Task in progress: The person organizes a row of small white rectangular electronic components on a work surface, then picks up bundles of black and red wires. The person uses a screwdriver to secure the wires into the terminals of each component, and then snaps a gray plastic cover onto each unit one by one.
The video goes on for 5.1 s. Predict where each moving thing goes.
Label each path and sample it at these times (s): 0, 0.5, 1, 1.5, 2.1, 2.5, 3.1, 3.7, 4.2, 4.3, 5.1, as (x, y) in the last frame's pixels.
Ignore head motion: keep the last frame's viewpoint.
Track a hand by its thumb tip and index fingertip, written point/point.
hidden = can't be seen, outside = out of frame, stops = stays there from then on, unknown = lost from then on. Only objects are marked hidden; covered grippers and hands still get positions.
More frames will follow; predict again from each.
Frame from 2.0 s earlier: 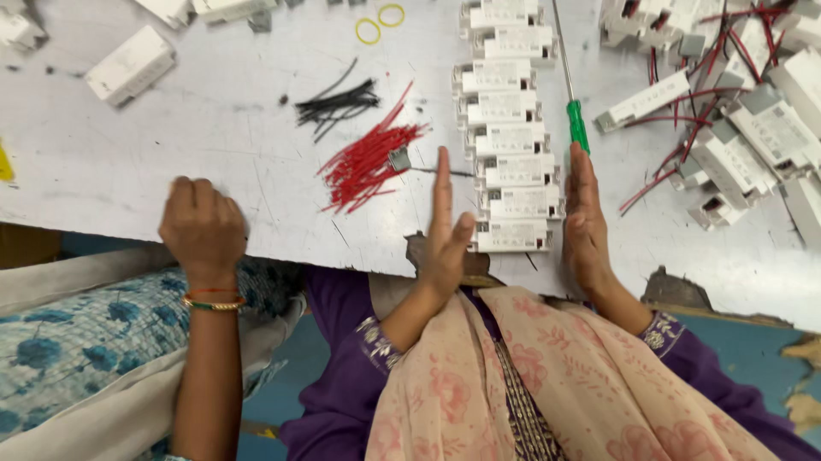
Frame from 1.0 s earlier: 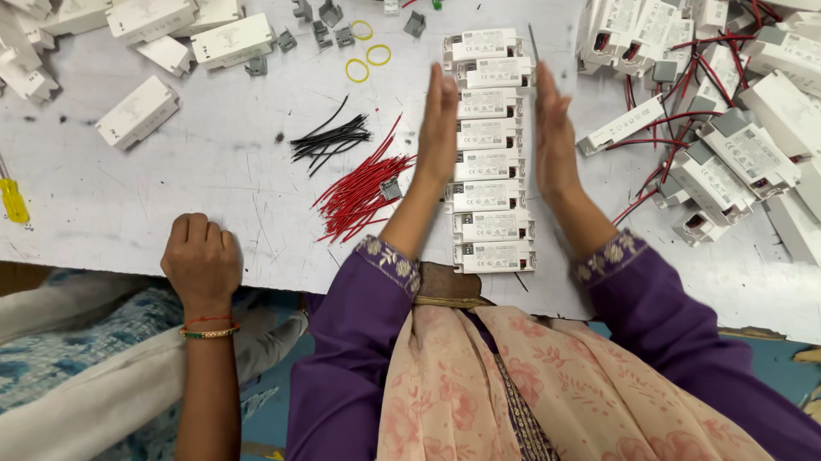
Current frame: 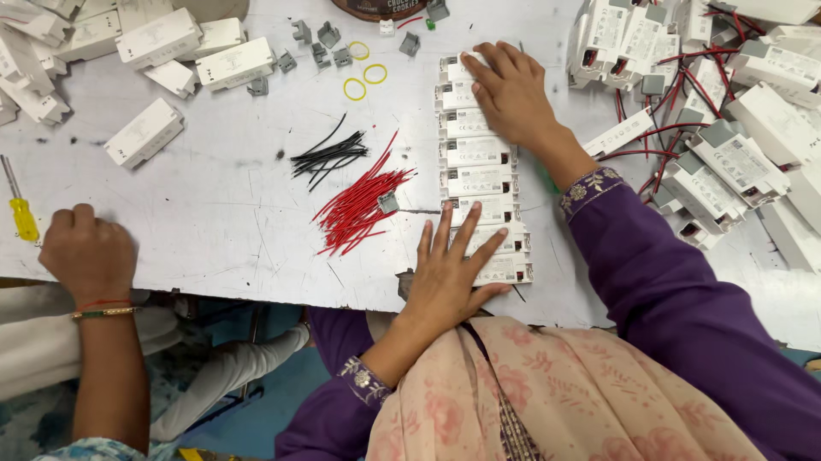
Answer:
green-handled screwdriver: (553, 182) (553, 182) (553, 182) (553, 182) (553, 182) (448, 169) (482, 147) (500, 169) (580, 137) (599, 116) (633, 172)
bundle of black wires: (330, 155) (330, 155) (330, 155) (330, 155) (330, 155) (330, 155) (333, 133) (316, 110) (278, 142) (279, 146) (272, 112)
small gray plastic cover: (387, 202) (387, 202) (387, 202) (387, 202) (348, 188) (233, 124) (206, 106) stops
white rectangular electronic component: (498, 269) (497, 269) (485, 271) (482, 272) (449, 279) stops
white rectangular electronic component: (494, 239) (494, 238) (480, 239) (479, 241) (440, 250) stops
white rectangular electronic component: (481, 211) (485, 205) (471, 209) (474, 211) (429, 224) stops
white rectangular electronic component: (478, 181) (478, 181) (478, 181) (469, 181) (417, 199) stops
white rectangular electronic component: (475, 123) (475, 113) (443, 122) stops
white rectangular electronic component: (467, 95) (466, 88) (440, 92) stops
white rectangular electronic component: (467, 68) (469, 57) (453, 52) stops
left hand: (514, 292)/(509, 228) (512, 287)/(506, 227) (433, 228)/(423, 173) (441, 217)/(428, 167) (364, 193)/(345, 181) (261, 122)/(241, 103) (331, 142)/(330, 136) (312, 126)/(303, 118) (251, 128)/(270, 113) (252, 129)/(272, 115) (270, 122)/(283, 116)
right hand: (478, 86)/(467, 56) (483, 71)/(480, 34) (563, 204)/(536, 155) (550, 210)/(525, 159) (539, 170)/(552, 139) (541, 165)/(551, 140) (568, 169)/(577, 153) (606, 143)/(612, 132) (726, 106)/(695, 101) (740, 97)/(709, 86) (764, 120)/(712, 133)

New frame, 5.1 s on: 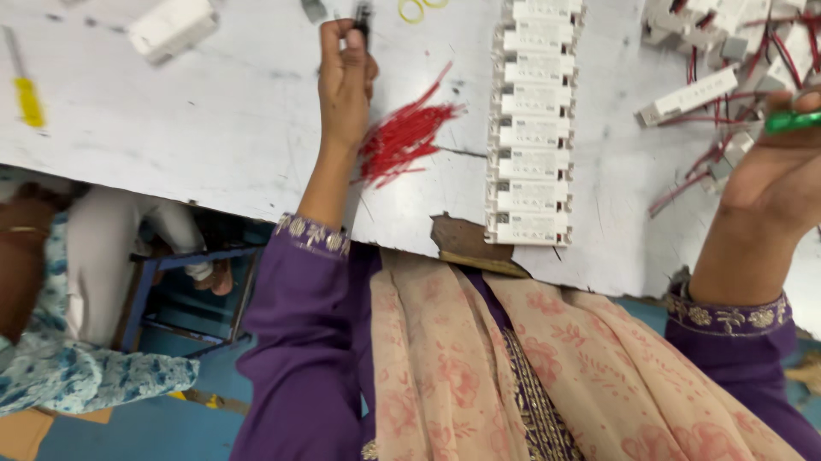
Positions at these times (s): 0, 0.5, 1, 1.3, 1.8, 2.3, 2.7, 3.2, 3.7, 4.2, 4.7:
green-handled screwdriver: (767, 124) (654, 218) (633, 211) (628, 209) (627, 211) (610, 233) (609, 239) (606, 239) (632, 199) (618, 185) (600, 200)
bundle of black wires: (362, 28) (471, 217) (467, 218) (470, 219) (468, 224) (479, 228) (484, 227) (484, 223) (450, 195) (471, 189) (480, 183)
left hand: (359, 39)/(367, 38) (482, 227)/(469, 218) (480, 224)/(470, 211) (479, 224)/(473, 214) (474, 229)/(470, 222) (481, 232)/(475, 224) (486, 232)/(479, 222) (489, 228)/(481, 223) (459, 202)/(448, 198) (475, 200)/(468, 190) (480, 200)/(474, 189)
right hand: outside/(802, 125) (819, 206)/(741, 212) (784, 208)/(713, 203) (771, 210)/(699, 201) (769, 214)/(694, 204) (762, 239)/(682, 243) (767, 258)/(681, 261) (751, 250)/(664, 260) (789, 194)/(705, 195) (771, 164)/(684, 171) (745, 195)/(655, 201)

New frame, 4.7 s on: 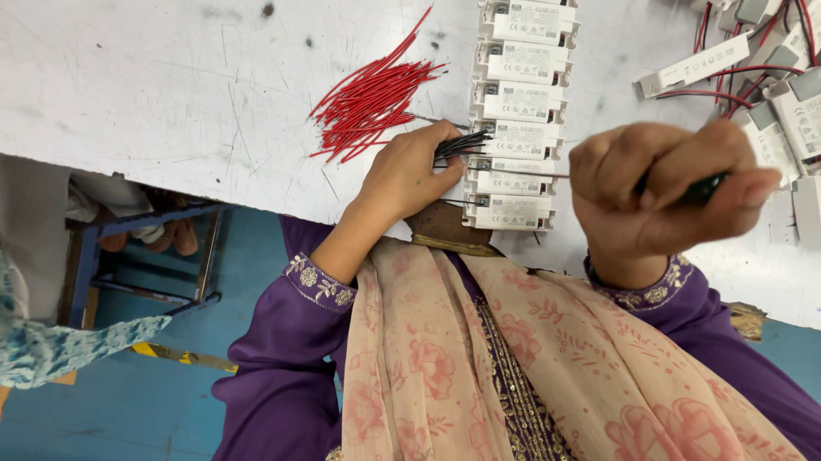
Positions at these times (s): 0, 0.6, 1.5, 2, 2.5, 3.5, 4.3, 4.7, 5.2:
green-handled screwdriver: (603, 181) (604, 200) (629, 123) (623, 132) (623, 121) (616, 128) (655, 93) (647, 79) (630, 76)
bundle of black wires: (459, 145) (475, 155) (464, 125) (463, 127) (458, 115) (469, 130) (459, 100) (470, 98) (485, 100)
left hand: (459, 166)/(453, 152) (473, 177)/(468, 156) (468, 138)/(454, 126) (469, 150)/(452, 137) (469, 128)/(455, 120) (472, 138)/(453, 139) (467, 114)/(453, 109) (474, 112)/(457, 107) (482, 110)/(466, 102)
right hand: (783, 187)/(668, 185) (787, 225)/(672, 220) outside/(709, 108) (816, 133)/(700, 124) (817, 110)/(697, 110) (799, 124)/(682, 125) outside/(748, 66) outside/(728, 53) outside/(696, 66)

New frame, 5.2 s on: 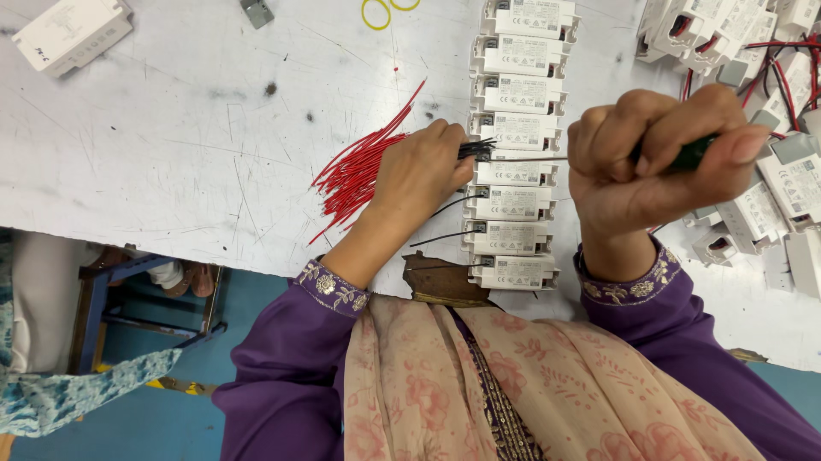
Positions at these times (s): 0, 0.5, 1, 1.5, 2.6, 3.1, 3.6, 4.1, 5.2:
green-handled screwdriver: (600, 158) (591, 159) (664, 96) (640, 95) (627, 101) (690, 49) (670, 15) (674, 10) outside
bundle of black wires: (472, 149) (476, 144) (470, 97) (472, 101) (484, 107) (469, 77) (479, 41) (482, 49) (463, 53)
left hand: (469, 157)/(454, 150) (471, 152)/(454, 145) (469, 102)/(461, 98) (479, 118)/(461, 110) (482, 120)/(467, 113) (471, 83)/(459, 85) (482, 53)/(467, 48) (486, 58)/(471, 53) (474, 66)/(456, 62)
right hand: (766, 156)/(660, 149) (749, 157)/(648, 153) outside/(746, 67) outside/(709, 70) (810, 80)/(693, 87) outside/(779, 19) outside outside outside

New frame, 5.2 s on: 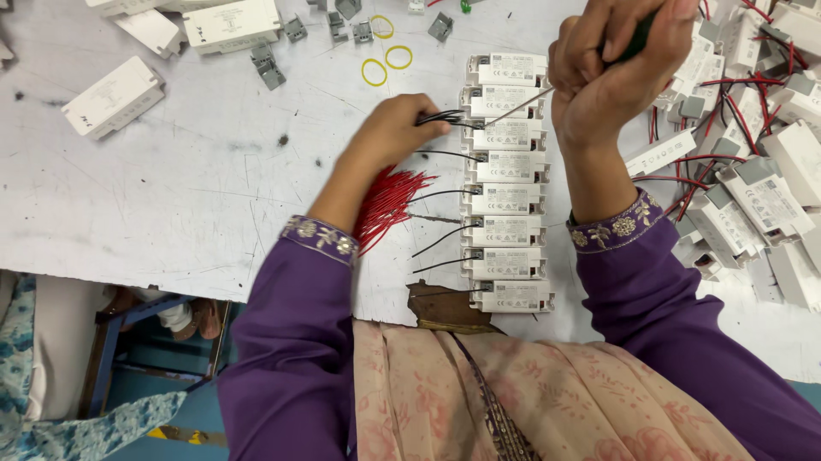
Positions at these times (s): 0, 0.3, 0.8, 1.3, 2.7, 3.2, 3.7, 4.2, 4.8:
green-handled screwdriver: (571, 78) (587, 55) (581, 45) (578, 44) (563, 39) (620, 5) (599, 3) (594, 2) (593, 8)
bundle of black wires: (439, 118) (400, 84) (439, 79) (444, 84) (449, 86) (420, 47) (467, 46) (467, 47) (461, 36)
left hand: (448, 128)/(433, 125) (408, 91)/(400, 96) (450, 89)/(434, 91) (451, 95)/(437, 95) (452, 94)/(440, 93) (434, 50)/(419, 68) (472, 57)/(458, 52) (475, 56)/(463, 53) (466, 47)/(462, 42)
right hand: (699, 12)/(618, 49) outside/(643, 26) outside/(633, 6) outside/(623, 11) outside/(603, 9) outside outside outside outside

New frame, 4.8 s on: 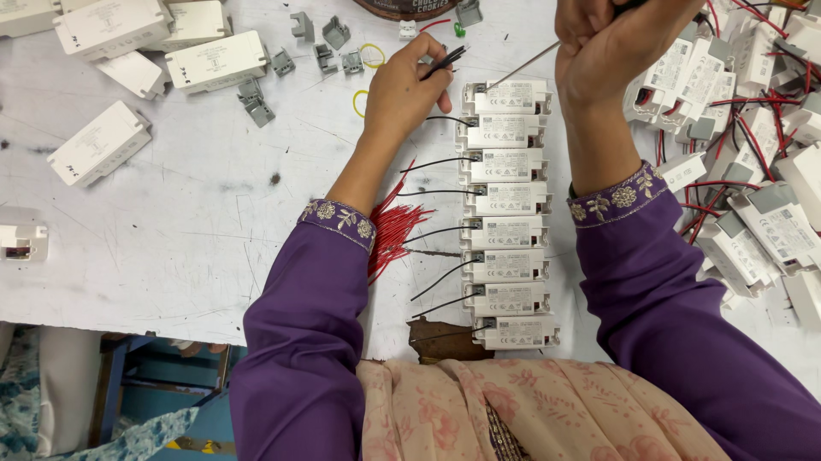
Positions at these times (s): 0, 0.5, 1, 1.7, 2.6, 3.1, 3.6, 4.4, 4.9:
green-handled screwdriver: (564, 40) (567, 38) (561, 33) (596, 113) (652, 219) (616, 288) (611, 267) (594, 301) (606, 286)
bundle of black wires: (441, 64) (447, 75) (458, 71) (486, 152) (284, 218) (279, 311) (209, 449) stops
bundle of red wires: (395, 230) (395, 230) (395, 230) (395, 230) (395, 230) (395, 230) (333, 256) (335, 250) (334, 261)
left hand: (446, 74)/(443, 69) (457, 84)/(450, 82) (465, 88)/(456, 86) (481, 120)/(472, 115) (331, 127)/(326, 127) (317, 193)/(316, 178) (359, 251)/(324, 218) (379, 211)/(377, 206) (321, 170)/(318, 162)
right hand: outside/(621, 1) outside outside (764, 62)/(663, 82) outside/(779, 211) (726, 270)/(664, 269) (717, 247)/(656, 255) (670, 260)/(618, 273) (700, 254)/(639, 265)

